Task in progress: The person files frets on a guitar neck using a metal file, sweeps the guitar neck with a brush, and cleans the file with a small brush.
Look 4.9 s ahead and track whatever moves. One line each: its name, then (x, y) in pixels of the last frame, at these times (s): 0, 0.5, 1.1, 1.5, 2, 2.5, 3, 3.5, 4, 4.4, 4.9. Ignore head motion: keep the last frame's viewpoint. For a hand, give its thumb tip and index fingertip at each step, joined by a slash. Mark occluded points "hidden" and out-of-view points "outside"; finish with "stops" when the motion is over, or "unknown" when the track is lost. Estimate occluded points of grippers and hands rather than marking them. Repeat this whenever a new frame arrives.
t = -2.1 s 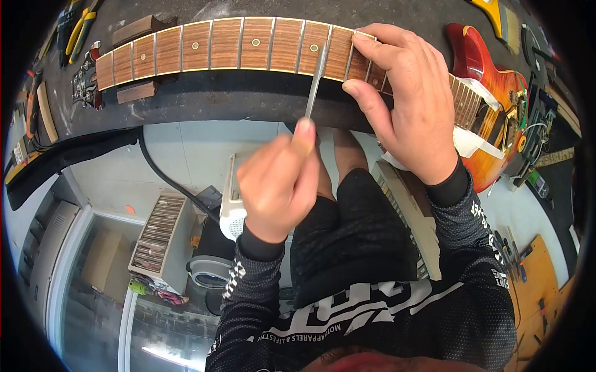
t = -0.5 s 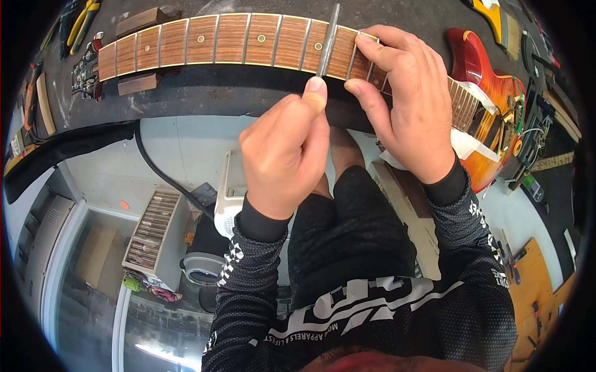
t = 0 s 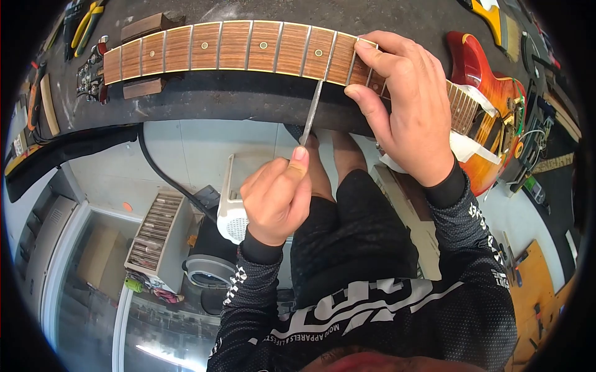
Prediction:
slim metal fret file: (311, 116) (305, 128) (325, 65) (319, 88) (322, 74) (327, 54) (320, 81) (328, 49) (320, 82) (325, 62) (315, 105)
left hand: (296, 159)/(303, 151) (297, 168)/(301, 161) (309, 131)/(316, 100) (305, 141)/(311, 124) (306, 131)/(316, 103) (310, 124)/(320, 85) (307, 136)/(317, 106) (314, 114)/(323, 82) (309, 133)/(315, 125) (310, 124)/(321, 98) (304, 153)/(312, 128)

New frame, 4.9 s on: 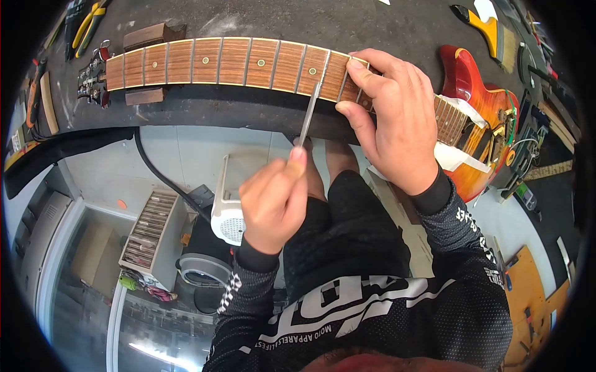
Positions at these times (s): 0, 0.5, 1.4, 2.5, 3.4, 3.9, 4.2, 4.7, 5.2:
slim metal fret file: (308, 118) (303, 128) (231, 128) (326, 76) (317, 113) (330, 69) (328, 74) (317, 115) (314, 131)
left hand: (297, 162)/(304, 140) (290, 168)/(296, 161) (220, 185)/(237, 144) (311, 134)/(321, 103) (303, 165)/(312, 135) (311, 143)/(322, 109) (315, 135)/(325, 102) (305, 160)/(315, 132) (298, 173)/(307, 161)
right hand: (343, 106)/(352, 66) (344, 104)/(352, 68) (370, 137)/(363, 126) (353, 107)/(356, 56) (349, 106)/(352, 54) stops

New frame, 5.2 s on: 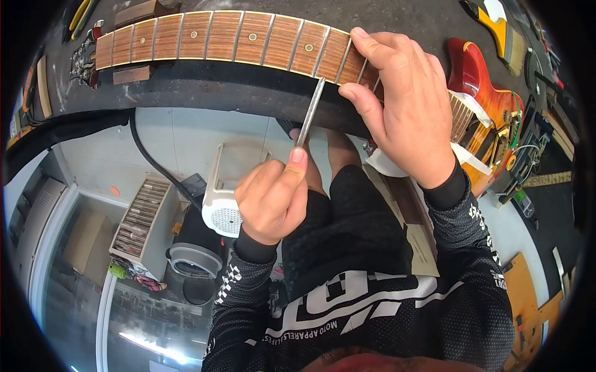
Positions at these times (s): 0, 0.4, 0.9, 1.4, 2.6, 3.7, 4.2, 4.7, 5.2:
slim metal fret file: (309, 116) (331, 44) (307, 116) (330, 45) (314, 90) (331, 36) (332, 37) (319, 70) (328, 45)
left hand: (290, 161)/(300, 147) (311, 113)/(324, 72) (288, 161)/(300, 147) (310, 121)/(322, 81) (300, 144)/(312, 107) (318, 104)/(330, 72) (309, 111)/(327, 66) (305, 130)/(318, 96) (309, 113)/(325, 70)
right hand: (348, 90)/(352, 32) (346, 89)/(352, 32) (347, 89)/(354, 30) (348, 89)/(355, 33) (360, 92)/(336, 56) (361, 94)/(336, 52) (361, 92)/(336, 51) (360, 96)/(337, 52) (356, 95)/(337, 51)

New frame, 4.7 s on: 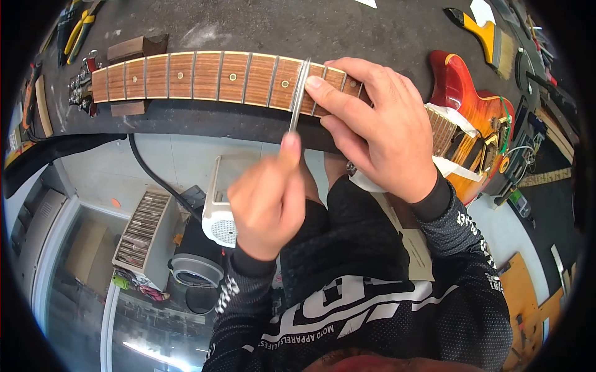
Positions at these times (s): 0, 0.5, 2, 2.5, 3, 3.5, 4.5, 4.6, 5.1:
slim metal fret file: (298, 100) (304, 77) (300, 98) (303, 82) (297, 108) (303, 81) (291, 139) (291, 137) (302, 88)
left hand: (288, 157)/(296, 128) (290, 142)/(301, 104) (288, 160)/(298, 126) (288, 148)/(298, 110) (286, 166)/(295, 135) (288, 146)/(299, 110) (275, 186)/(282, 171) (275, 182)/(283, 168) (287, 154)/(297, 120)

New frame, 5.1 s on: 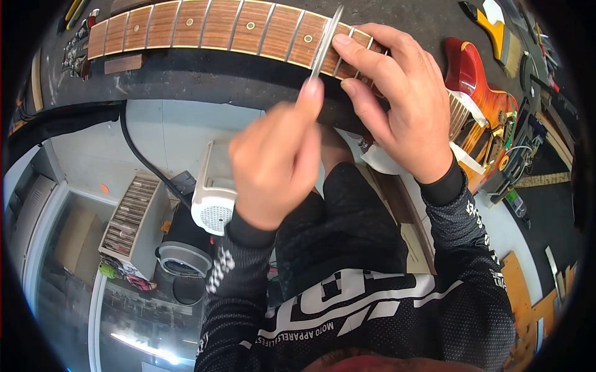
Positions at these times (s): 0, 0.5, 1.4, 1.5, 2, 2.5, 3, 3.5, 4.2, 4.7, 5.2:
slim metal fret file: (325, 48) (304, 109) (320, 58) (322, 60) (321, 83) (339, 43) (317, 101) (343, 35) (342, 39) (330, 70) (336, 52)
left hand: (300, 121)/(319, 78) (281, 159)/(295, 141) (298, 113)/(295, 90) (303, 118)/(307, 99) (303, 132)/(312, 122) (313, 108)/(328, 73) (299, 141)/(316, 111) (315, 108)/(330, 71) (312, 106)/(329, 74) (308, 124)/(322, 97) (312, 116)/(327, 83)
right hand: (358, 81)/(339, 41) (358, 81)/(338, 42) (370, 89)/(369, 47) stops

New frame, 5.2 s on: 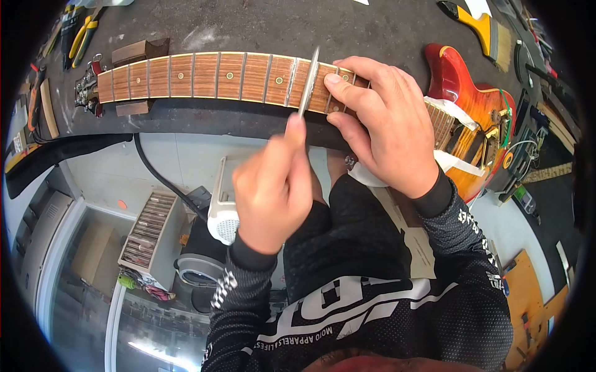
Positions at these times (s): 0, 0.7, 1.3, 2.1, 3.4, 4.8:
slim metal fret file: (307, 86) (299, 125) (305, 103) (293, 133) (293, 136) (300, 85)
left hand: (294, 145)/(300, 117) (290, 165)/(295, 137) (290, 157)/(295, 135) (283, 174)/(281, 164) (284, 173)/(284, 169) (288, 146)/(290, 116)

